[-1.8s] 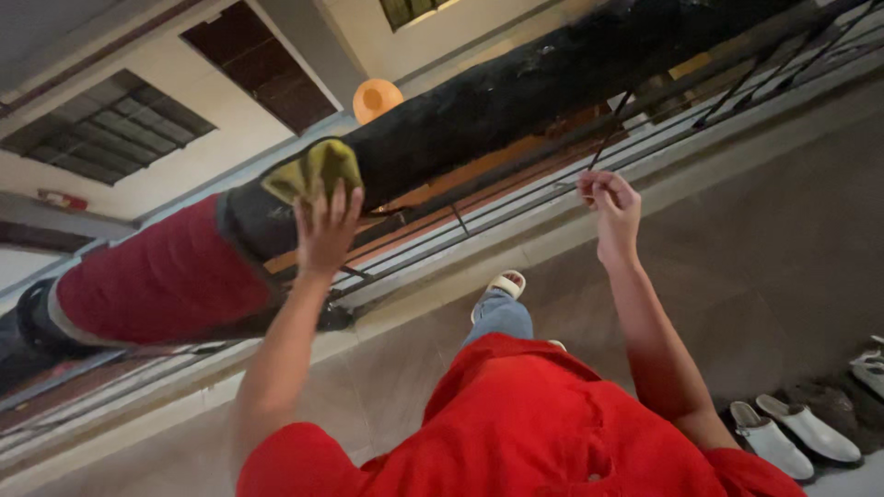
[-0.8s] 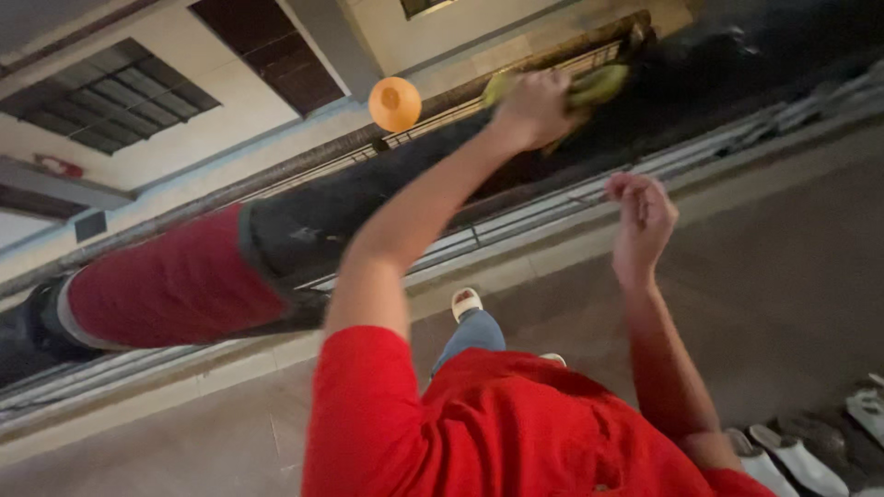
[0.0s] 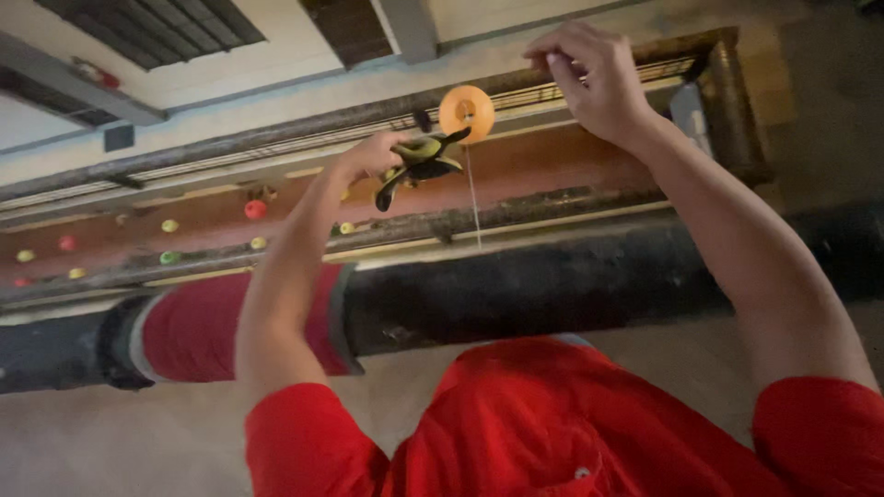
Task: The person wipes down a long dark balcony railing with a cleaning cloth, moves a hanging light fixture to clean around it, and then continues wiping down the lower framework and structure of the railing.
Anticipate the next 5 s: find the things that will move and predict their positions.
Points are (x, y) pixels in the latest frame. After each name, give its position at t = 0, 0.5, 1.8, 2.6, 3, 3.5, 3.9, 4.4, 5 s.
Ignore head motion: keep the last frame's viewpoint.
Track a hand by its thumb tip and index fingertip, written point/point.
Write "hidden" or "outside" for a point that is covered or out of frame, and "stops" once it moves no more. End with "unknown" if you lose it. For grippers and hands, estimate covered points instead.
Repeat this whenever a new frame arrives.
yellow-green cleaning cloth: (421, 160) (393, 139) (389, 141) (408, 118) (399, 123) (412, 118) (413, 121) (421, 134) (415, 120)
orange paper lantern: (467, 115) (467, 115) (415, 141) (409, 88) (423, 111) (445, 102) (454, 98) (453, 106) (451, 95)
left hand: (404, 179)/(414, 173) (405, 126)/(397, 110) (403, 106)/(399, 105) (409, 87)/(429, 73) (408, 90)/(433, 70) (421, 78)/(436, 55) (424, 88)/(442, 60) (425, 99)/(445, 71) (424, 76)/(432, 45)
right hand: (554, 51)/(534, 52) outside (460, 25)/(447, 20) (436, 99)/(437, 93) (436, 102)/(428, 93) (447, 84)/(447, 75) (449, 82)/(446, 72) (449, 79)/(453, 84) (451, 77)/(448, 74)

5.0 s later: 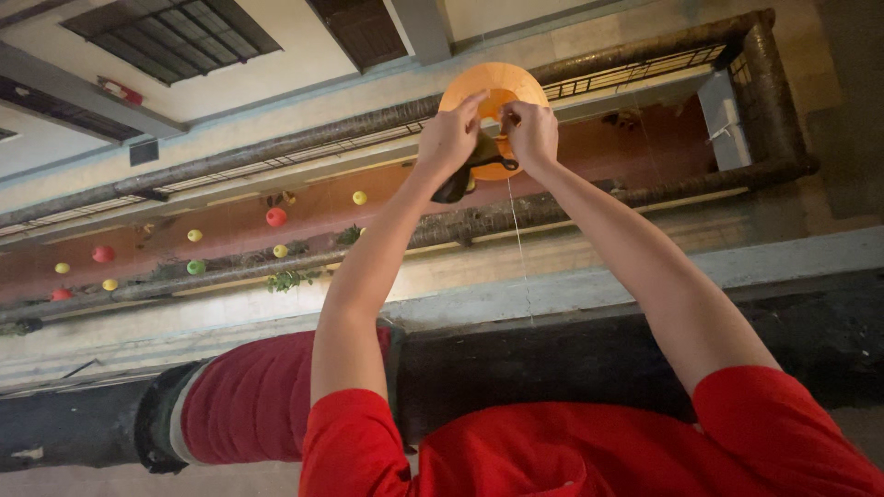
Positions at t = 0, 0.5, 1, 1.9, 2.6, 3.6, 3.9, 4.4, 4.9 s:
yellow-green cleaning cloth: (467, 166) (475, 181) (422, 126) (426, 79) (428, 109) (423, 98) (447, 89) (428, 74) (408, 135)
orange paper lantern: (493, 120) (495, 126) (467, 108) (465, 116) (458, 134) (458, 121) (469, 113) (465, 95) (458, 74)
left hand: (477, 117)/(487, 83) (484, 142)/(506, 105) (385, 68)/(391, 67) (457, 98)/(477, 69) (441, 104)/(450, 83) (428, 89)/(433, 66) (478, 116)/(482, 95) (469, 113)/(470, 86) (383, 84)/(400, 75)
right hand: (506, 116)/(502, 111) (508, 111)/(505, 107) (503, 112)/(501, 112) (494, 107)/(488, 104) (485, 130)/(473, 115) (490, 110)/(482, 92) (504, 96)/(495, 91) (498, 82)/(489, 77) (509, 56)/(508, 54)

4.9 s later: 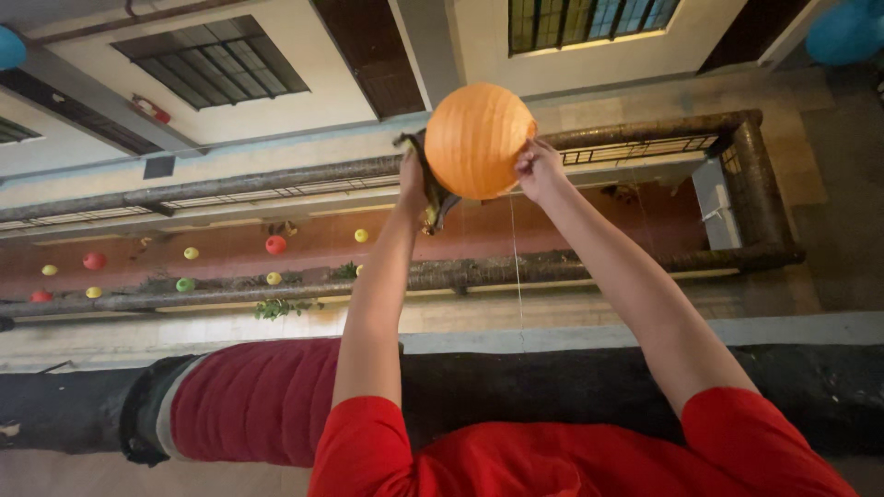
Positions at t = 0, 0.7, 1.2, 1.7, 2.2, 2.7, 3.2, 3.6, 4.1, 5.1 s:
yellow-green cleaning cloth: (430, 186) (430, 172) (459, 147) (460, 146) (444, 159) (457, 145) (433, 154) (459, 191) (472, 169) (386, 234)
orange paper lantern: (481, 141) (488, 147) (483, 150) (481, 159) (477, 159) (483, 154) (492, 146) (506, 151) (512, 145) (479, 239)
left hand: (415, 141)/(430, 136) (409, 131)/(401, 121) (464, 116)/(451, 96) (463, 119)/(459, 113) (442, 119)/(449, 130) (462, 125)/(466, 109) (426, 125)/(424, 113) (432, 150)/(451, 147) (477, 146)/(468, 129) (365, 209)/(377, 220)
right hand: (525, 132)/(524, 130) (521, 132)/(527, 158) (504, 142)/(500, 155) (498, 153)/(493, 160) (510, 151)/(499, 149) (514, 146)/(511, 145) (534, 155)/(521, 155) (541, 148)/(522, 141) (561, 149)/(549, 151) (460, 236)/(462, 237)

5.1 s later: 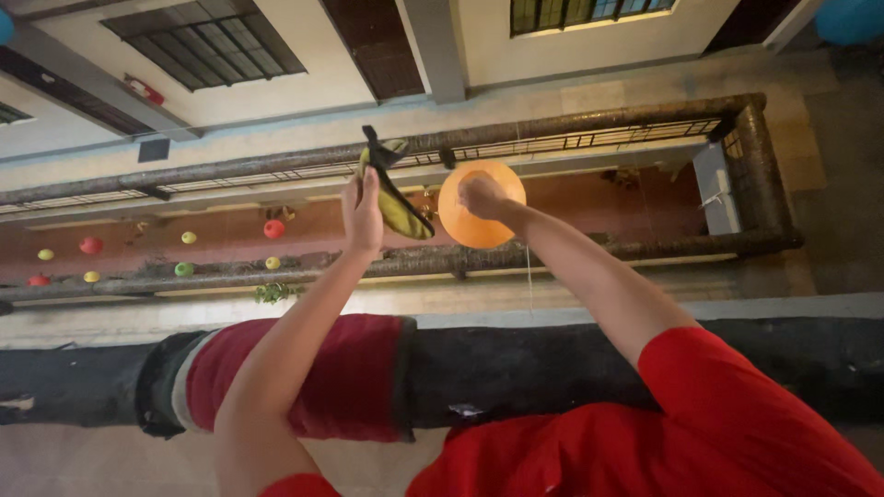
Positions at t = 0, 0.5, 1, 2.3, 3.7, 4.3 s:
yellow-green cleaning cloth: (391, 196) (372, 200) (406, 159) outside outside outside
orange paper lantern: (482, 203) (467, 215) (721, 195) stops
left hand: (369, 170)/(381, 182) (340, 180)/(360, 177) (377, 133)/(390, 121) outside outside outside
right hand: (464, 199)/(465, 201) (476, 196)/(477, 192) (585, 184)/(585, 168) outside outside outside

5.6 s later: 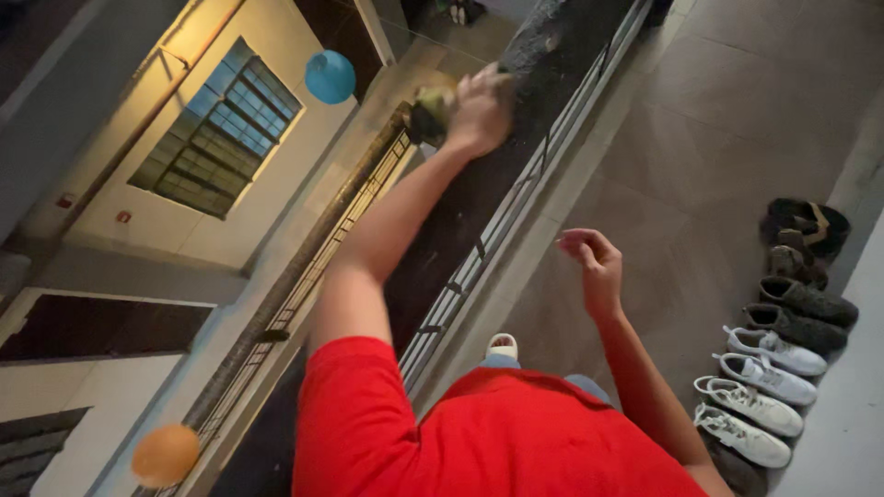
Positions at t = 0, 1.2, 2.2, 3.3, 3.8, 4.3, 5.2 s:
yellow-green cleaning cloth: (449, 108) (565, 23) (565, 66) (497, 87) outside outside outside
left hand: (508, 90)/(494, 66) (596, 39)/outside (569, 113)/(587, 88) (521, 112)/(492, 63) outside (606, 35)/outside outside
right hand: (580, 242)/(567, 236) (651, 197)/(638, 191) (681, 147)/(667, 138) outside outside outside outside

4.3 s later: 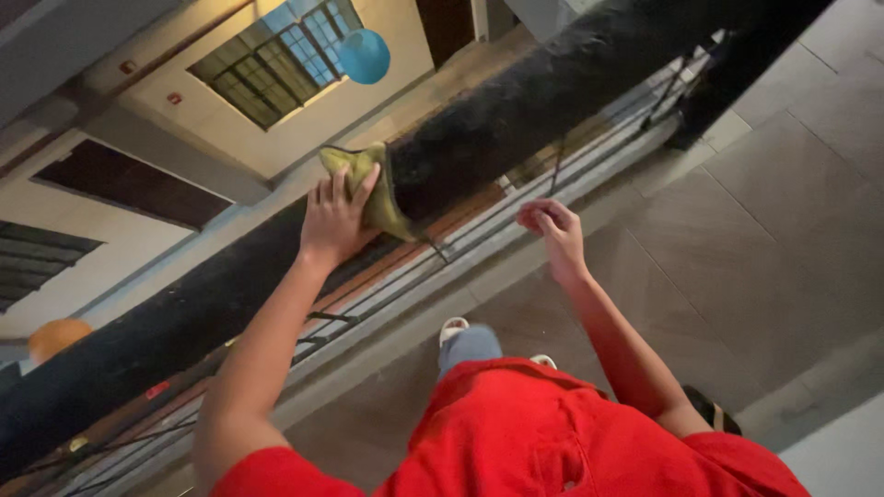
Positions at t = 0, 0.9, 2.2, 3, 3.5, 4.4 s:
yellow-green cleaning cloth: (366, 186) outside outside (541, 153) outside outside
left hand: (381, 230)/(377, 165) outside outside (542, 175)/(547, 152) outside outside
right hand: (538, 210)/(527, 205) (733, 132)/(722, 121) (770, 130)/(757, 120) (765, 130)/(749, 128) (866, 79)/(848, 73) outside

